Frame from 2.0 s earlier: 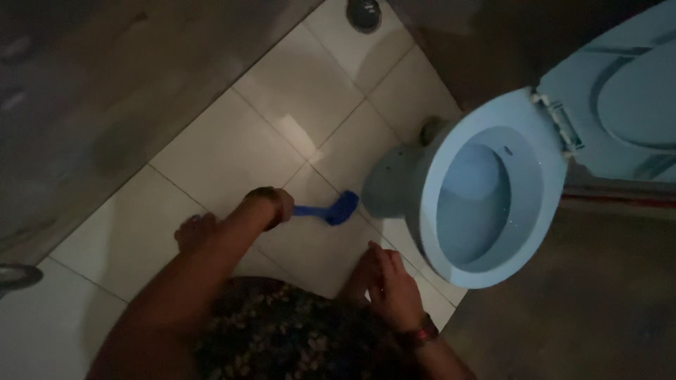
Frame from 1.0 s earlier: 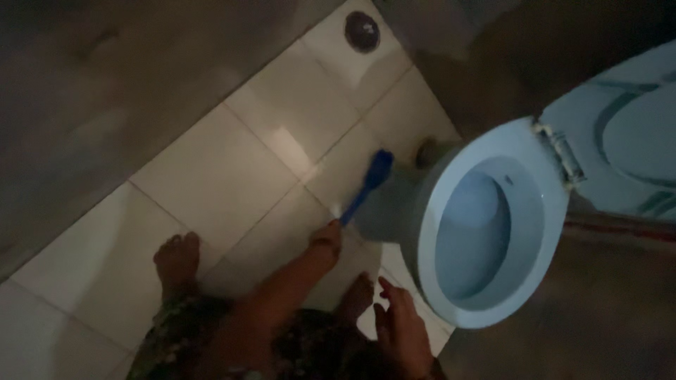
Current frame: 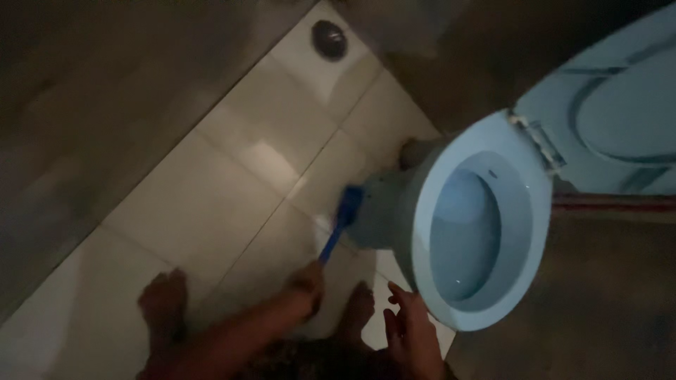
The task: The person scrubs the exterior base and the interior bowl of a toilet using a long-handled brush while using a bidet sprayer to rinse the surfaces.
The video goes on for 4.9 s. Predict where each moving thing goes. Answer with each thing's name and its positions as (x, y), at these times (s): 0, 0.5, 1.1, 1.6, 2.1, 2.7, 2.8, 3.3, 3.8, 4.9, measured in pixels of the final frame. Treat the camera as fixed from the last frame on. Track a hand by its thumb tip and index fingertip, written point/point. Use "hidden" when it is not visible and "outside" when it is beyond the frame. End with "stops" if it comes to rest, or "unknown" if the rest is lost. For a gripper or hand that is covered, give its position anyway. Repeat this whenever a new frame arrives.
blue long-handled toilet brush: (338, 231) (365, 225) (343, 209) (362, 214) (367, 233) (361, 212) (368, 199) (373, 194) (363, 210) (365, 222)
left hand: (322, 271)/(319, 266) (336, 277)/(331, 271) (334, 277)/(331, 256) (333, 279)/(329, 261) (339, 286)/(335, 273) (339, 268)/(336, 257) (350, 254)/(346, 245) (352, 245)/(350, 245) (345, 283)/(341, 275) (336, 276)/(337, 271)
right hand: (390, 309)/(392, 279) (398, 307)/(401, 277) (384, 310)/(385, 281) (387, 307)/(389, 276) (390, 308)/(392, 278) (396, 319)/(396, 288) (394, 316)/(396, 286) (408, 312)/(410, 282) (397, 313)/(399, 283) (362, 293)/(361, 264)

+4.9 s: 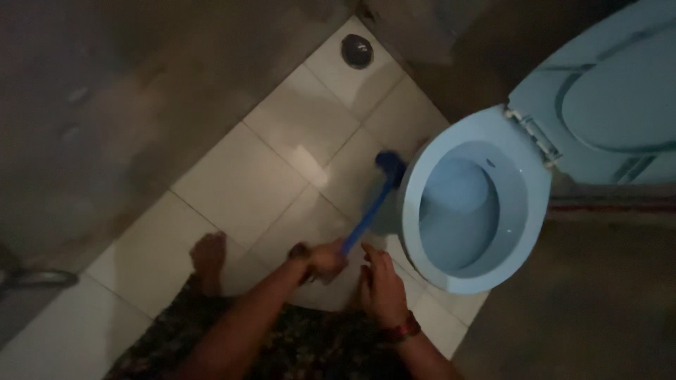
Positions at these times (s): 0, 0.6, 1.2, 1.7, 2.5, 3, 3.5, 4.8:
blue long-handled toilet brush: (372, 211) (365, 217) (345, 200) (339, 225) (363, 189) (276, 181) (253, 178) (340, 254)
chrome bidet sprayer with hose: hidden hidden hidden hidden hidden hidden outside (358, 285)
left hand: (346, 258)/(347, 256) (344, 266)/(351, 255) (323, 252)/(328, 233) (310, 251)/(307, 250) (347, 245)/(342, 240) (259, 238)/(246, 221) (255, 255)/(254, 235) (326, 306)/(316, 289)
right hand: (367, 269)/(366, 243) (378, 259)/(380, 236) (377, 258)/(382, 233) (372, 261)/(374, 238) (386, 258)/(388, 233) (289, 258)/(276, 233) outside (350, 290)/(365, 285)

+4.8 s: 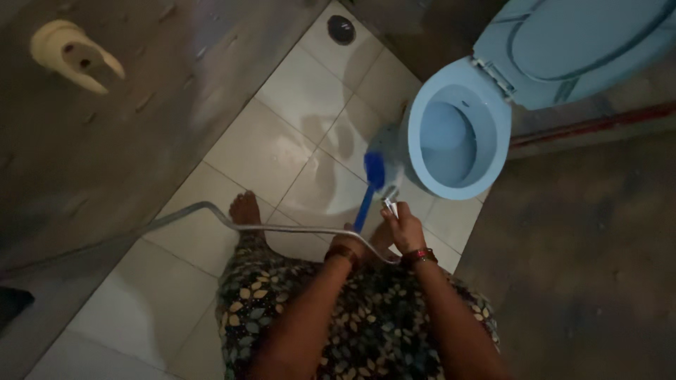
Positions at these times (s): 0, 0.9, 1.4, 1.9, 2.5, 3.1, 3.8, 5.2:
blue long-handled toilet brush: (368, 197) (374, 187) (360, 177) (361, 192) (352, 196) (343, 191) (360, 216) (323, 246)
chrome bidet sprayer with hose: (391, 207) (385, 210) (382, 197) (379, 203) (375, 172) (389, 154) (394, 231) (480, 249)
left hand: (364, 238)/(351, 230) (368, 234)/(353, 228) (373, 228)/(353, 223) (386, 242)/(364, 233) (384, 242)/(381, 236) (349, 232)/(335, 231) (354, 244)/(350, 243) (252, 262)/(262, 226)
right hand: (386, 211)/(395, 209) (380, 212)/(390, 208) (374, 199)/(385, 199) (372, 206)/(385, 205) (367, 178)/(382, 175) (382, 156)/(394, 156) (393, 237)/(400, 231) (497, 248)/(473, 246)

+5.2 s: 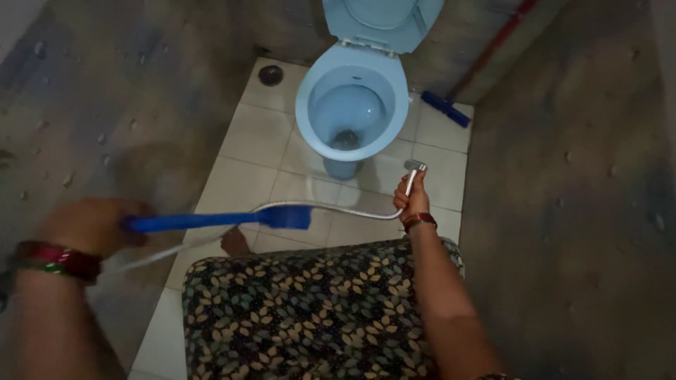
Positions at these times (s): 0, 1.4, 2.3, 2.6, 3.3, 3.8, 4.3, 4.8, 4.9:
blue long-handled toilet brush: (211, 220) (231, 147) (261, 163) (271, 168) (278, 168) (284, 169) (289, 173) (279, 164) (275, 162)
chrome bidet sprayer with hose: (412, 178) (392, 181) (445, 172) (447, 169) (431, 180) (432, 181) (395, 182) (355, 206) (351, 208)
left hand: (141, 243)/(147, 219) (157, 173)/(148, 162) (265, 229)/(265, 237) (268, 233)/(266, 240) (272, 228)/(269, 237) (276, 229)/(268, 232) (281, 228)/(273, 231) (279, 222)/(272, 224) (277, 219)/(271, 221)
right hand: (426, 171)/(406, 179) (402, 173)/(385, 182) (461, 172)/(438, 171) (462, 169)/(440, 168) (445, 176)/(425, 183) (445, 177)/(425, 184) (406, 176)/(388, 181) (354, 213)/(360, 199) (352, 217)/(357, 203)

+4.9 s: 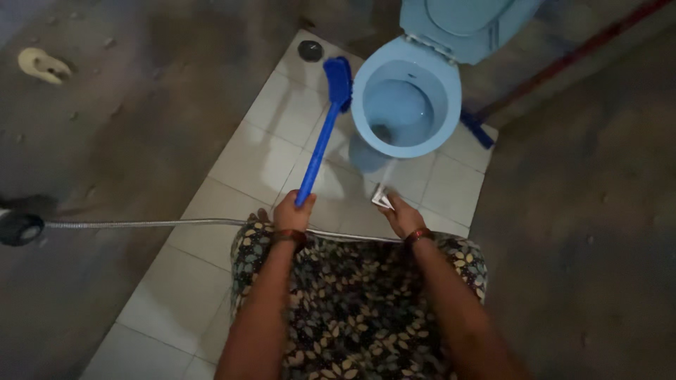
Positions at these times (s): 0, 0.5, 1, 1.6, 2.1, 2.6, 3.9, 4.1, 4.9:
blue long-handled toilet brush: (323, 137) (310, 131) (292, 127) (283, 123) (286, 126) (287, 131) (302, 133) (315, 132) (344, 149)
chrome bidet sprayer with hose: (382, 199) (354, 195) (344, 183) (341, 168) (338, 156) (348, 160) (370, 191) (370, 184) (473, 188)
left hand: (314, 196)/(306, 197) (309, 191)/(300, 194) (301, 192)/(293, 194) (293, 188)/(288, 192) (296, 189)/(289, 193) (300, 192)/(291, 195) (308, 194)/(297, 195) (314, 194)/(304, 194) (327, 206)/(316, 204)
right hand: (383, 209)/(389, 195) (354, 203)/(362, 195) (344, 188)/(353, 188) (338, 174)/(349, 174) (337, 162)/(349, 161) (346, 167)/(358, 166) (368, 197)/(377, 193) (370, 191)/(379, 187) (485, 187)/(463, 189)

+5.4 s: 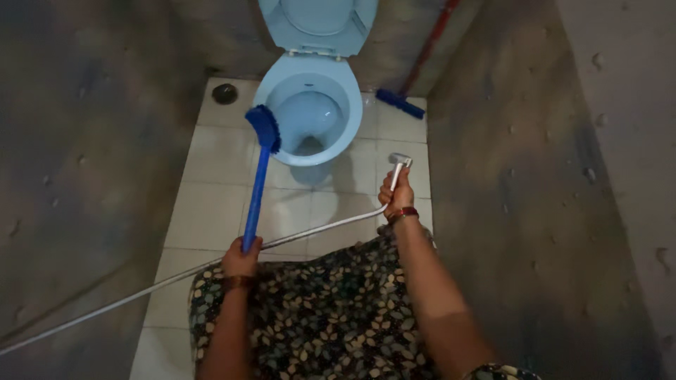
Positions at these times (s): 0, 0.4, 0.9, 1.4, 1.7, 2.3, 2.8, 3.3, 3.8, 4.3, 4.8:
blue long-handled toilet brush: (260, 179) (265, 181) (267, 182) (273, 185) (267, 182) (257, 181) (213, 174) (205, 168) (191, 172) stops
chrome bidet sprayer with hose: (397, 172) (405, 164) (401, 167) (396, 175) (392, 174) (360, 168) (292, 201) (272, 188) (265, 184) (261, 176) (297, 212)
left hand: (261, 239)/(251, 241) (264, 244)/(254, 246) (265, 242)/(258, 246) (269, 244)/(256, 246) (266, 243)/(256, 246) (263, 240)/(252, 243) (241, 232)/(229, 234) (235, 229)/(229, 231) (234, 233)/(224, 233) stops
right hand: (408, 166)/(389, 175) (419, 163)/(398, 166) (414, 163)/(395, 170) (409, 169)/(392, 179) (403, 168)/(386, 180) (367, 161)/(356, 174) (295, 208)/(305, 201) (273, 195)/(283, 189) (262, 189)/(275, 185) (259, 181)/(271, 177) (295, 216)/(305, 209)

